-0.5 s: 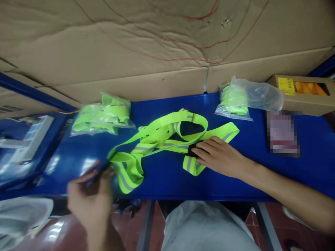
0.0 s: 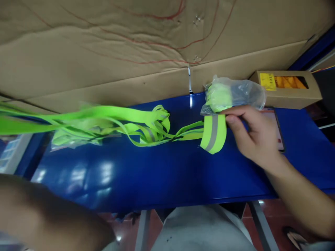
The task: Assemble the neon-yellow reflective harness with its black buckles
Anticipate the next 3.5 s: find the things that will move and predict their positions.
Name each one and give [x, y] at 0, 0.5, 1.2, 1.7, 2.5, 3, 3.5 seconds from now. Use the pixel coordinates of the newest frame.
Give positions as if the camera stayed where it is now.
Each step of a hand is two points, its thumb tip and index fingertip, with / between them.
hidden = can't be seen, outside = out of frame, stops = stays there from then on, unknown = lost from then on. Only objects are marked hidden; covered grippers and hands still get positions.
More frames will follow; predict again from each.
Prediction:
neon-yellow reflective harness with black buckles: [149, 128] [155, 132] [166, 132] [170, 136] [174, 136] [167, 145] [169, 144]
right hand: [229, 120]/[220, 118] [239, 101]/[234, 105] [189, 159]/[187, 139] [206, 145]/[201, 151] [200, 146]/[204, 151] [193, 196]/[182, 177] [218, 180]/[221, 180]

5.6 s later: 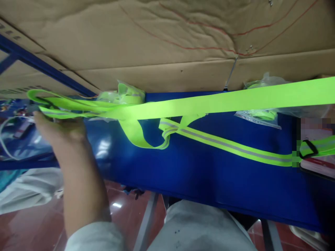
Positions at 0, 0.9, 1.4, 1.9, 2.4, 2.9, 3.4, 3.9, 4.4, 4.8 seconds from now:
neon-yellow reflective harness with black buckles: [170, 120] [174, 133] [179, 136] [186, 141] [181, 132] [186, 133] [198, 134] [198, 141] stops
empty clear plastic bag: [304, 94] [304, 94] [304, 94] [304, 94] [304, 94] [304, 94] [304, 94] [304, 94] [292, 94] [285, 95]
left hand: [40, 113]/[52, 96] [72, 125]/[76, 125] [110, 149]/[85, 143] [177, 130]/[185, 116] [168, 97]/[164, 89] [176, 105]/[169, 90] [184, 129]/[182, 130] [193, 145]/[183, 146] [191, 140]/[181, 143] [191, 140]/[181, 143]

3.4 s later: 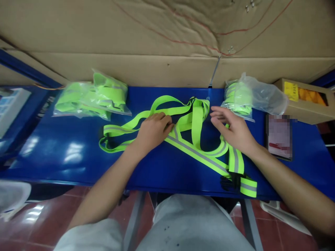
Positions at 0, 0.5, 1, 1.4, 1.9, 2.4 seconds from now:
neon-yellow reflective harness with black buckles: [186, 129] [186, 135] [186, 135] [186, 135] [185, 135] [188, 136]
empty clear plastic bag: [263, 96] [263, 96] [262, 92] [258, 93] [236, 97] [236, 97]
left hand: [172, 124]/[169, 125] [181, 139]/[171, 140] [179, 135]/[169, 138] [179, 135]/[169, 138] [178, 129]/[178, 129] [180, 140]/[184, 125]
right hand: [212, 120]/[211, 109] [209, 140]/[204, 130] [242, 113]/[256, 99] [235, 118]/[250, 98] [221, 130]/[216, 123] [215, 135]/[212, 131]

